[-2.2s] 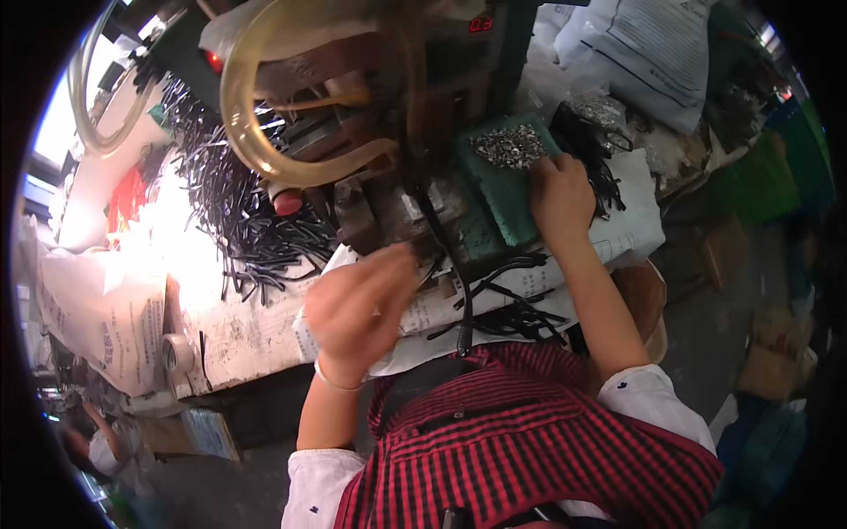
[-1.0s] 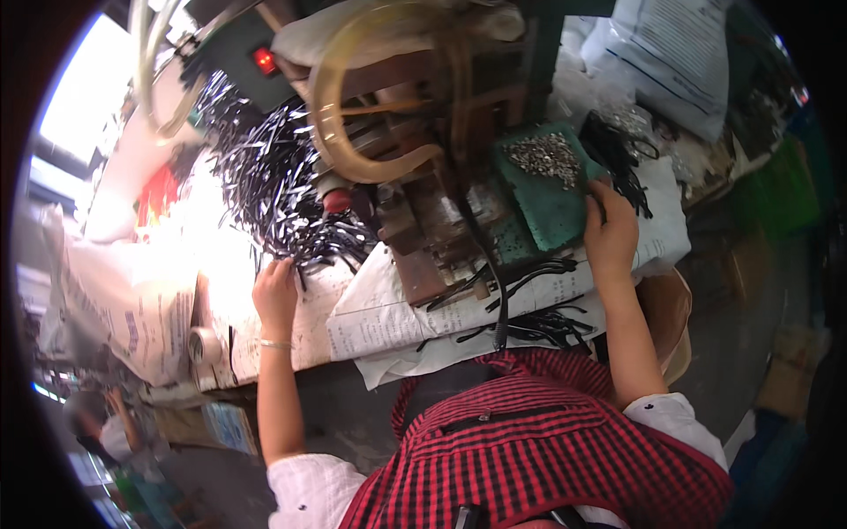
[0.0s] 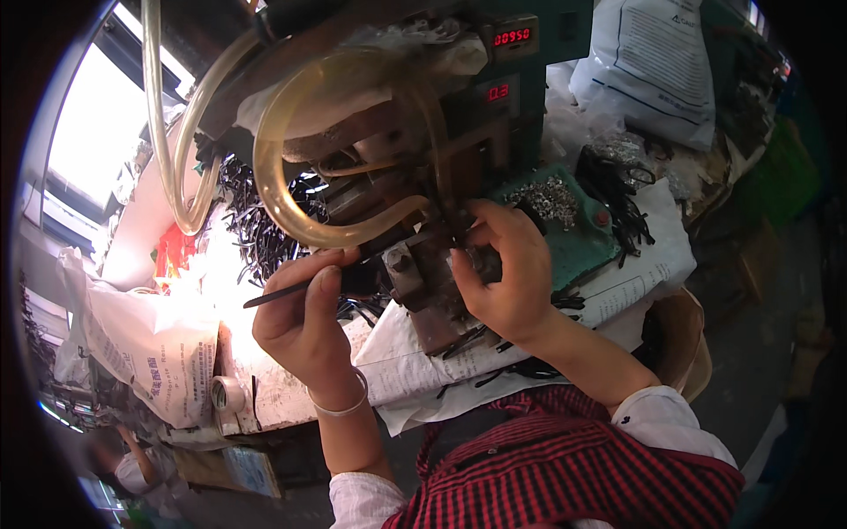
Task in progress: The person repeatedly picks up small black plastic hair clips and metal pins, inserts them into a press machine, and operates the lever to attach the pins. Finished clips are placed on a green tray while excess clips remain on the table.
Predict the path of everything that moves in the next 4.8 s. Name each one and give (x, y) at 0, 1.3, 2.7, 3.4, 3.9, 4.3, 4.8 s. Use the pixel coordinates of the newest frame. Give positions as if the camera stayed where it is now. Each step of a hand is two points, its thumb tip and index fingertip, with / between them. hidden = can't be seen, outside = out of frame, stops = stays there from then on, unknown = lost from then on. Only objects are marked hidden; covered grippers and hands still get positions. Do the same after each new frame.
black plastic strip: (311, 282) (495, 313) (541, 289) (499, 305) (503, 262) hidden hidden
black plastic strip: hidden hidden hidden (280, 331) (457, 353) (491, 317) (489, 313)
left hand: (329, 266)/(323, 251) (512, 324)/(509, 312) (343, 299)/(337, 300) (278, 320)/(272, 311) (456, 330)/(464, 316) (480, 311)/(492, 297) (438, 324)/(437, 314)
right hand: (459, 249)/(468, 201) (563, 249)/(553, 229) (598, 243)/(595, 233) (476, 240)/(479, 219) (491, 281)/(479, 219) (583, 206)/(580, 190) (558, 236)/(562, 232)

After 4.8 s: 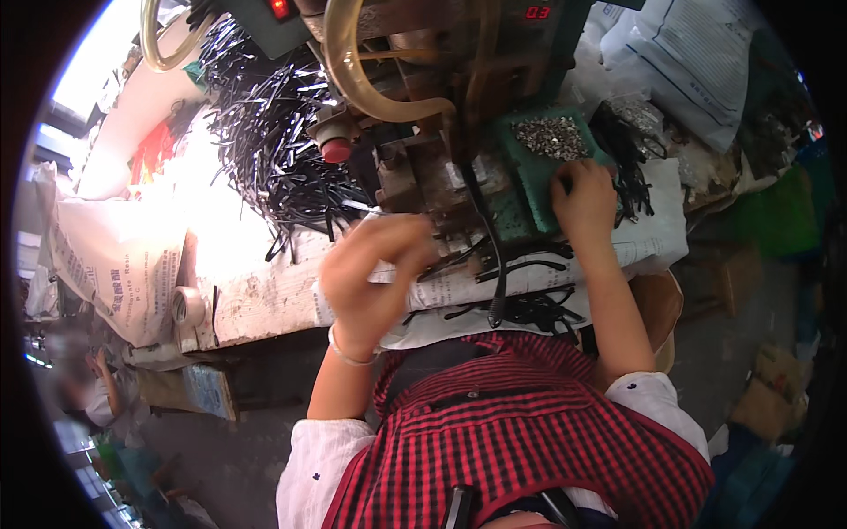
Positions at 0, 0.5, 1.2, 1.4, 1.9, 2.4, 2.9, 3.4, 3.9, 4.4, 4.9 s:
black plastic strip: (491, 234) (491, 234) (491, 234) (491, 234) (511, 208) hidden hidden hidden hidden hidden hidden
black plastic strip: hidden hidden (278, 220) (293, 215) (469, 256) (487, 241) (492, 235) (492, 235) (492, 235) (494, 174) hidden
left hand: (423, 240)/(424, 229) (371, 275)/(369, 265) (288, 218)/(286, 233) (308, 205)/(308, 203) (476, 254)/(475, 242) (490, 235)/(494, 229) (386, 206)/(373, 192) (389, 195)/(374, 186) (375, 208)/(366, 198) (371, 210)/(364, 199) (370, 225)/(362, 232)
right hand: (559, 179)/(564, 175) (594, 186)/(592, 176) (538, 182)/(538, 165) (479, 155)/(492, 120) (477, 215)/(484, 120) (570, 193)/(575, 186) (572, 178)/(573, 170) (561, 153)/(560, 141) (488, 157)/(498, 121) (461, 178)/(481, 113) (567, 202)/(568, 185)

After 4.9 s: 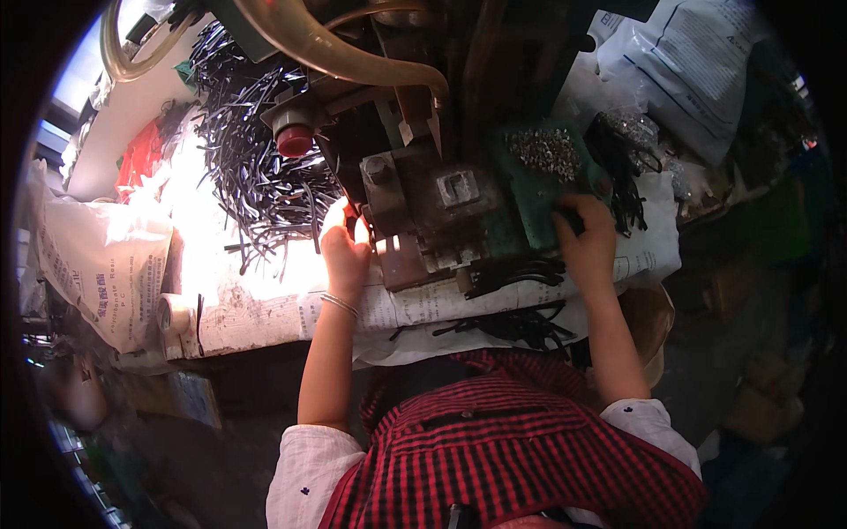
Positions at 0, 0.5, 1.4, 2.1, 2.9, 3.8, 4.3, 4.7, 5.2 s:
black plastic strip: hidden hidden hidden (323, 226) (474, 248) (480, 255) (480, 255) (488, 254) hidden
black plastic strip: hidden hidden hidden hidden hidden (274, 190) (249, 206) (293, 246) (480, 259)
left hand: (358, 235)/(351, 241) (376, 210)/(363, 206) (375, 209)/(363, 201) (323, 228)/(310, 226) (483, 258)/(497, 251) (275, 195)/(272, 187) (258, 187)/(254, 184) (316, 227)/(305, 221) (488, 267)/(485, 255)
right hand: (561, 217)/(563, 200) (568, 199)/(569, 191) (581, 195)/(582, 185) (582, 189)/(579, 178) (571, 161)/(569, 148) (558, 185)/(555, 172) (512, 172)/(512, 158) (471, 174)/(497, 130) (576, 152)/(590, 117)

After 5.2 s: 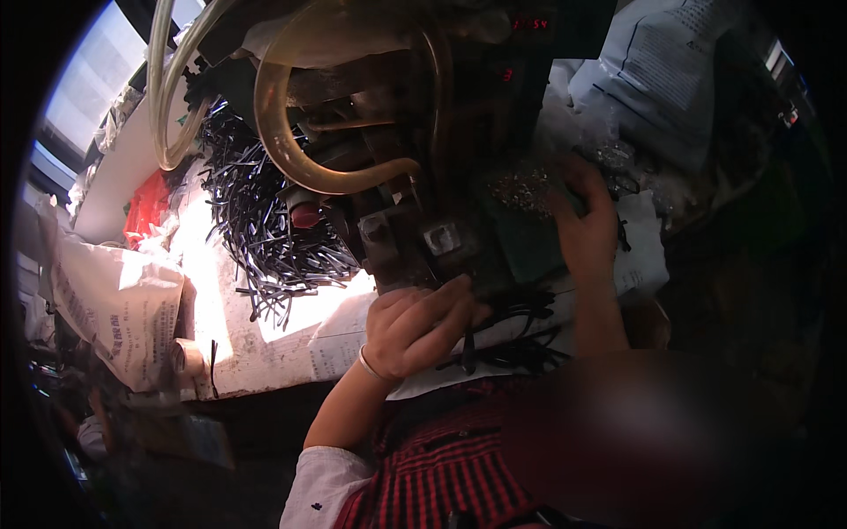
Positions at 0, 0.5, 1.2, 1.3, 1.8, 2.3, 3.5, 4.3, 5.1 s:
black plastic strip: hidden hidden hidden hidden (260, 286) (300, 276) (498, 277) (500, 285) (463, 294)
left hand: (476, 304)/(471, 294) (494, 307)/(476, 296) (259, 285)/(254, 296) (258, 286)/(257, 296) (261, 299)/(257, 289) (310, 267)/(315, 262) (464, 318)/(468, 308) (291, 298)/(283, 299) (330, 277)/(321, 275)
right hand: (548, 191)/(558, 156) (526, 238)/(535, 223) (556, 222)/(555, 212) (568, 231)/(567, 220) (590, 256)/(590, 244) (456, 225)/(472, 184) (548, 232)/(550, 228) (562, 234)/(557, 223) (449, 226)/(461, 187)

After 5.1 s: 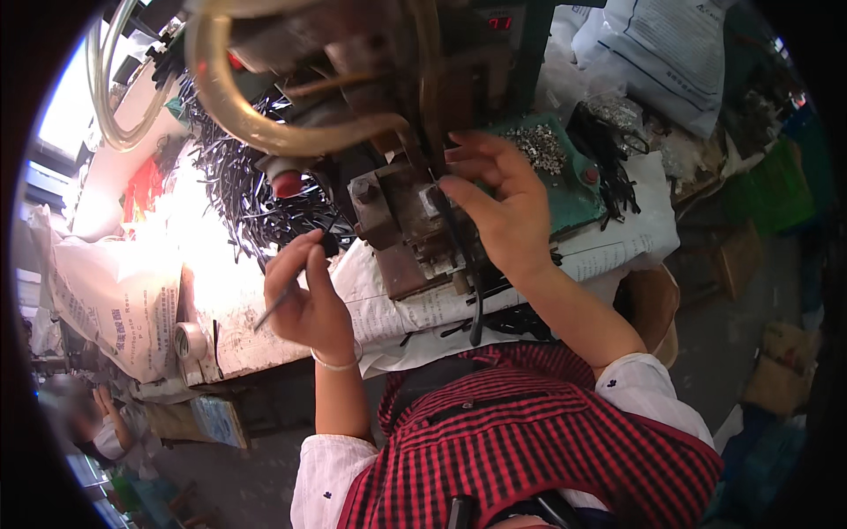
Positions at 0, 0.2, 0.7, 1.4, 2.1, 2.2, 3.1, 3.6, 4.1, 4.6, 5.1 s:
black plastic strip: (466, 258) (471, 215) hidden hidden hidden hidden hidden hidden hidden hidden hidden
black plastic strip: (294, 286) (446, 288) (471, 257) (479, 255) (479, 255) (479, 255) (588, 120) hidden hidden hidden hidden
black plastic strip: hidden hidden hidden hidden (259, 247) (249, 242) (475, 259) (487, 247) (497, 247) (497, 247) (471, 253)
black plastic strip: hidden hidden hidden hidden hidden hidden hidden hidden hidden (242, 243) (294, 242)
left hand: (322, 245)/(312, 243) (459, 272)/(451, 266) (482, 247)/(473, 247) (293, 263)/(292, 254) (261, 235)/(259, 240) (254, 227)/(252, 232) (494, 264)/(486, 257) (464, 302)/(469, 286) (314, 237)/(317, 225) (244, 240)/(245, 242) (311, 229)/(309, 229)
right hand: (447, 184)/(459, 142) (449, 219)/(456, 144) (541, 182)/(542, 179) (545, 168)/(544, 160) (573, 201)/(572, 189) (542, 190)/(537, 177) (559, 155)/(570, 118) (561, 195)/(564, 192) (547, 178)/(546, 169) (586, 205)/(584, 195) (455, 181)/(462, 151)

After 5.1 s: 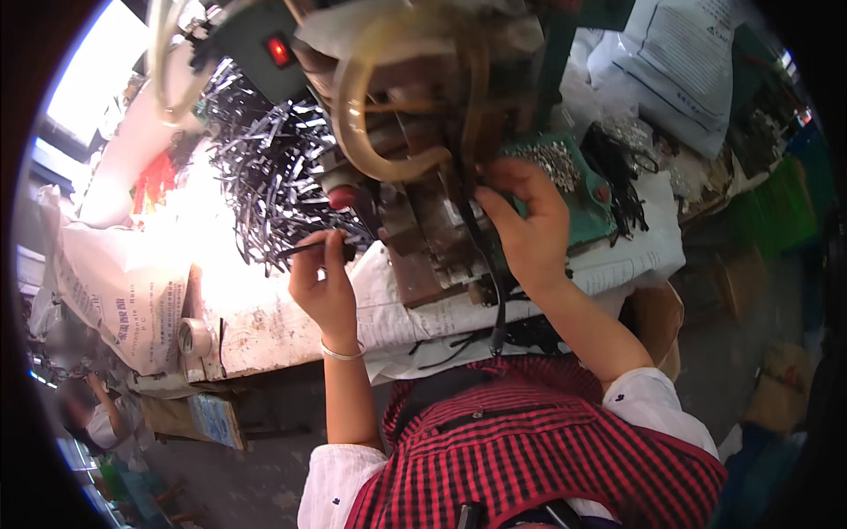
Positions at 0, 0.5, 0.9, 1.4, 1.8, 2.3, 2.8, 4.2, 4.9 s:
black plastic strip: (315, 245) (466, 268) (492, 267) (499, 263) (499, 263) (499, 263) (491, 268) hidden hidden
black plastic strip: hidden hidden hidden hidden hidden (291, 258) (297, 239) (515, 263) (515, 263)
left hand: (331, 234)/(329, 233) (472, 270)/(464, 265) (505, 266)/(491, 266) (402, 269)/(387, 252) (338, 160)/(337, 156) (292, 242)/(290, 243) (308, 237)/(304, 236) (295, 311)/(294, 306) (267, 280)/(267, 273)
right hand: (477, 194)/(485, 165) (522, 203)/(509, 171) (575, 196)/(570, 186) (563, 197)/(562, 189) (558, 184)/(555, 174) (614, 226)/(612, 215) (479, 193)/(491, 161) (573, 209)/(571, 202) (616, 233)/(618, 223)

